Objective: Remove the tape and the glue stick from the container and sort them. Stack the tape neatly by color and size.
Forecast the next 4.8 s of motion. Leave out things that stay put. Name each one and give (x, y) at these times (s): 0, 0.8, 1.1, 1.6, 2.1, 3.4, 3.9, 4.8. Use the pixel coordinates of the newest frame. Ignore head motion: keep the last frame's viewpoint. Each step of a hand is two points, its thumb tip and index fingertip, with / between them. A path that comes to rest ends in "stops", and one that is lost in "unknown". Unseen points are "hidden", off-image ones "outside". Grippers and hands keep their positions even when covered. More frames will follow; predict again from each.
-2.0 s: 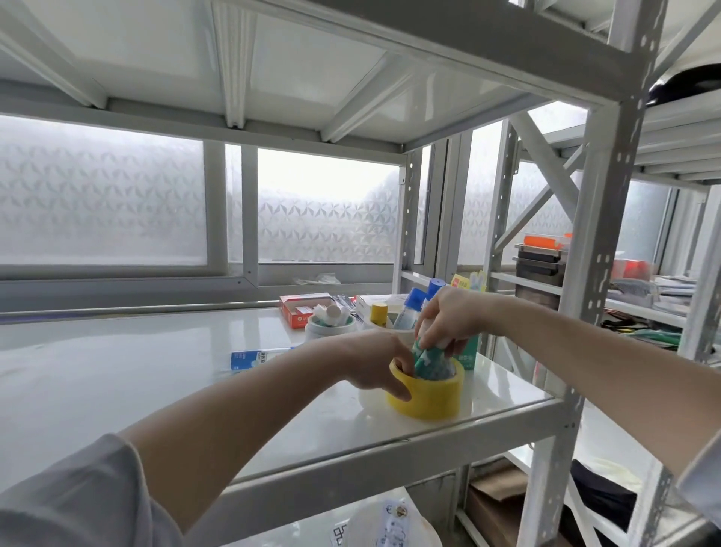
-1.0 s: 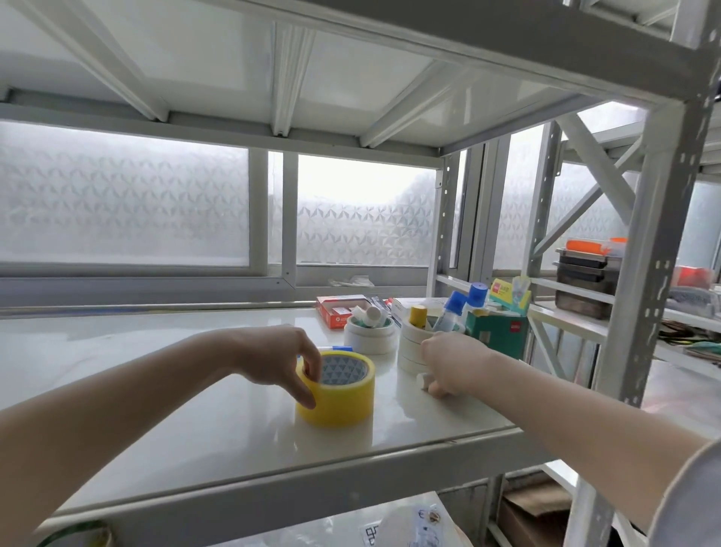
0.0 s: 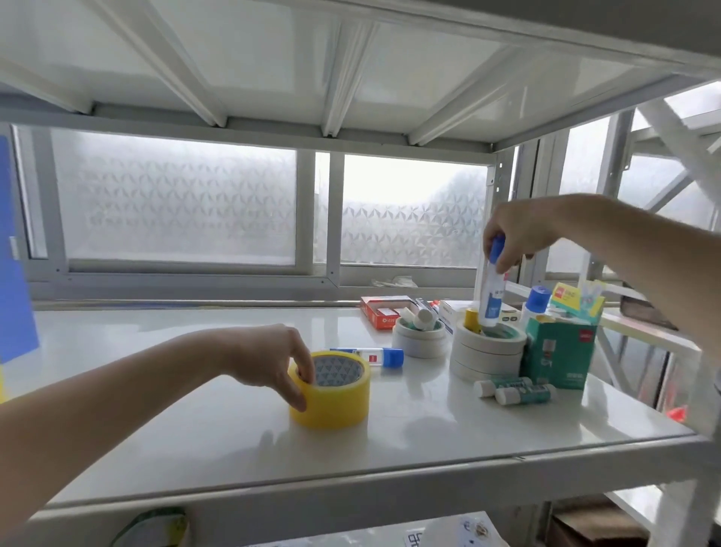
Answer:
yellow tape roll: (330, 390) (148, 303) outside outside outside outside outside hidden
clear glue bottle with blue cap: (492, 282) (457, 348) hidden hidden hidden hidden hidden (461, 347)
left hand: (313, 412)/(312, 393) (143, 319)/(159, 306) outside outside outside outside outside/(23, 136) (360, 364)/(365, 334)
right hand: (496, 273)/(489, 262) (414, 335)/(422, 297) (327, 297)/(344, 270) (227, 311)/(233, 283) (197, 332)/(205, 302) (175, 339)/(184, 308) (211, 328)/(217, 297) (439, 337)/(437, 288)

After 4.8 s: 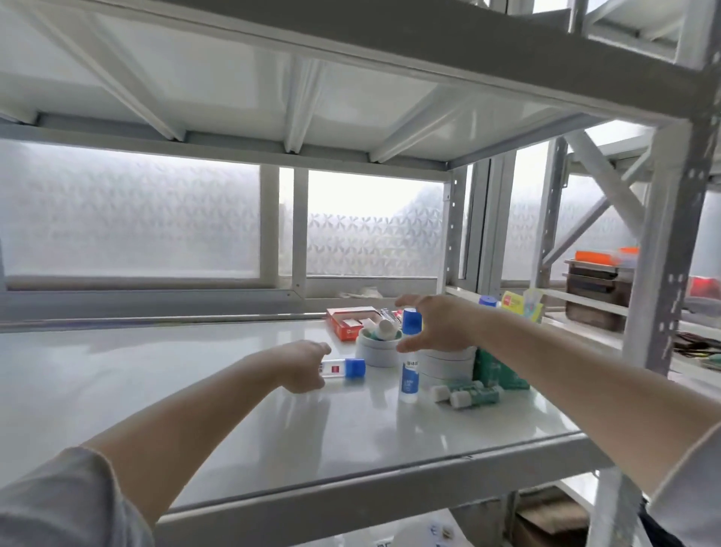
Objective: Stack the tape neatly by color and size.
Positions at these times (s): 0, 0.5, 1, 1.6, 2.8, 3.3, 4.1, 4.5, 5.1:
clear glue bottle with blue cap: (410, 355) (367, 364) (366, 379) (369, 385) stops
clear glue bottle with blue cap: (333, 369) (333, 372) (352, 368) hidden (366, 371) stops
yellow glue stick: hidden (431, 328) (431, 328) (431, 328) (393, 291) (367, 344) (366, 363) stops
stack of wide white tape rolls: (446, 363) (446, 363) (446, 363) (440, 359) (440, 357) (440, 356) (442, 356) (440, 357) (429, 314)
left hand: (322, 376)/(327, 346) (318, 364)/(327, 357) (348, 394)/(359, 358) (425, 337)/(433, 303) (389, 271)/(378, 262) (372, 347)/(378, 326) (385, 396)/(374, 345) (392, 399)/(379, 347) (384, 385)/(372, 337)
right hand: (395, 346)/(393, 299) (381, 368)/(388, 353) (369, 386)/(366, 363) (428, 362)/(438, 324) (432, 373)/(431, 346) (436, 373)/(431, 354) (432, 372)/(432, 348) (435, 380)/(429, 343) (421, 342)/(423, 302)

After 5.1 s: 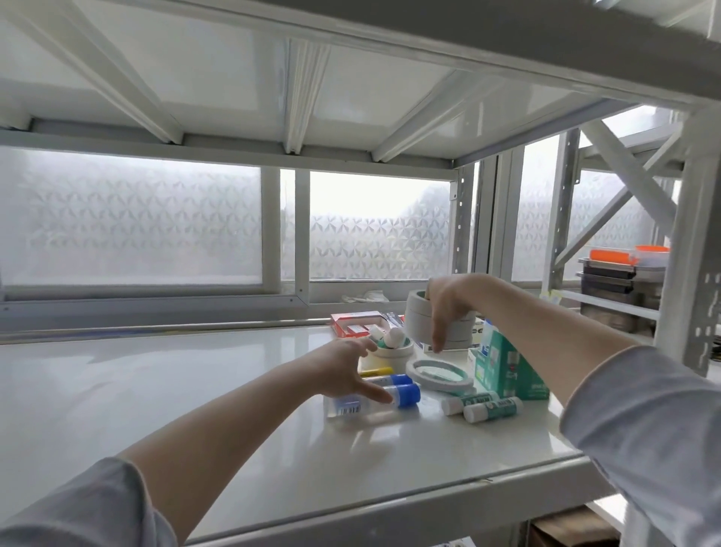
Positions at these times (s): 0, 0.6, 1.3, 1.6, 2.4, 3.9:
stack of wide white tape rolls: (439, 320) (449, 279) (416, 269) (268, 293) (52, 384) (17, 429)
thin white tape roll: (439, 376) (441, 374) (383, 331) (211, 364) outside outside
left hand: (392, 399)/(378, 345) (432, 376)/(428, 367) (377, 350)/(384, 339) (202, 385)/(210, 381) outside outside
right hand: (431, 351)/(432, 307) (441, 314)/(442, 269) (406, 306)/(407, 259) (237, 337)/(248, 280) outside outside

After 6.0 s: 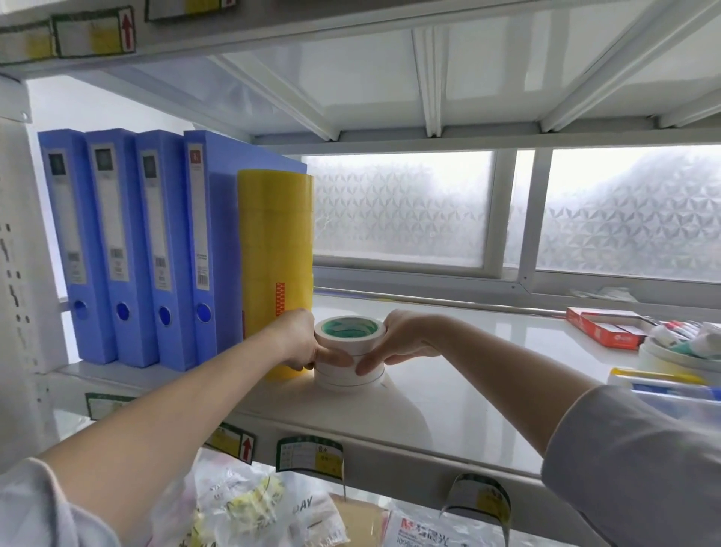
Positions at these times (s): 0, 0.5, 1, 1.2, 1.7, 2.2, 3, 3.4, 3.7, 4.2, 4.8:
green glue stick with white cap: hidden hidden (714, 346) (714, 346) (718, 325) outside outside outside stops
right hand: (356, 370)/(365, 349) (474, 363)/(470, 339) outside (710, 338)/outside (670, 337)/(679, 340) (712, 286)/(720, 281) outside outside outside outside outside/(705, 366)

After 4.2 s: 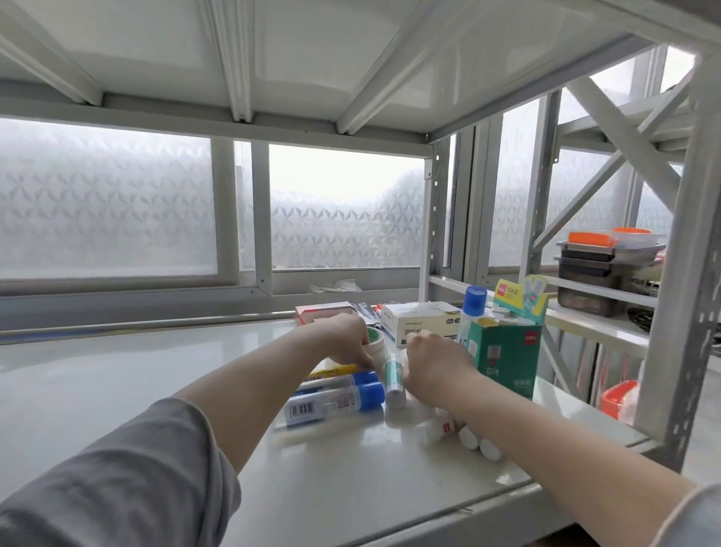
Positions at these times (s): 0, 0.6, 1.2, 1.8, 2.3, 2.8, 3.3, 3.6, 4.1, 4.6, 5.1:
short stack of white tape rolls: (363, 350) (364, 352) (333, 320) outside outside outside outside outside outside outside outside
small white glue stick: (405, 350) (420, 377) stops
left hand: (377, 365)/(356, 360) (374, 366)/(363, 347) (341, 336)/(340, 316) outside outside outside outside outside outside outside outside
right hand: (407, 363)/(409, 348) (372, 370)/(365, 350) (348, 336)/(350, 322) outside outside outside outside outside outside outside outside

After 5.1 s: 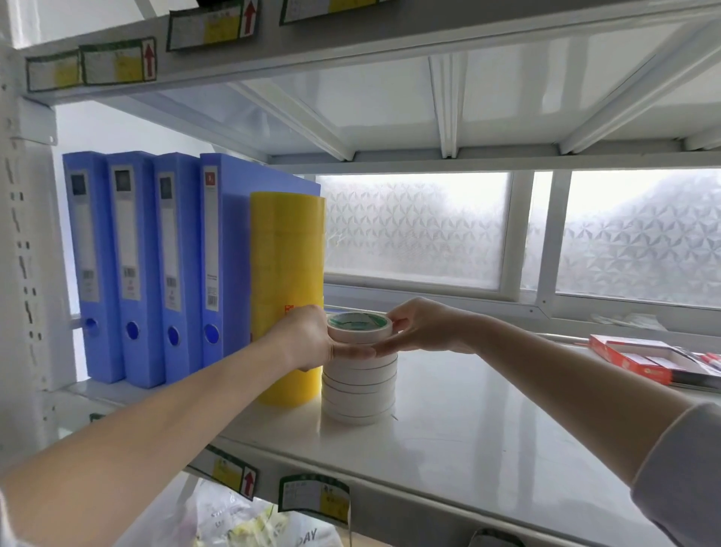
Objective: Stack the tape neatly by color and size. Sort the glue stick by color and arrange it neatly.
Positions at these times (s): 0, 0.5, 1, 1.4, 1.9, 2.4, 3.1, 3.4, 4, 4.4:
clear glue bottle with blue cap: outside outside outside outside outside outside outside outside outside (699, 471)
clear glue bottle with blue cap: (684, 428) (684, 428) (684, 428) (684, 428) (684, 428) (684, 428) (684, 428) (684, 428) (684, 428) outside
left hand: (370, 352)/(331, 346) (362, 387)/(334, 377) (369, 408)/(341, 383) (364, 392)/(336, 381) (363, 404)/(333, 389) (358, 421)/(332, 395) (401, 454)/(389, 419) (567, 455)/(542, 412) outside outside
right hand: (368, 353)/(382, 350) (374, 407)/(372, 380) (367, 409)/(370, 381) (371, 396)/(373, 384) (379, 419)/(378, 391) (377, 430)/(384, 401) (509, 446)/(484, 397) outside/(682, 399) outside outside

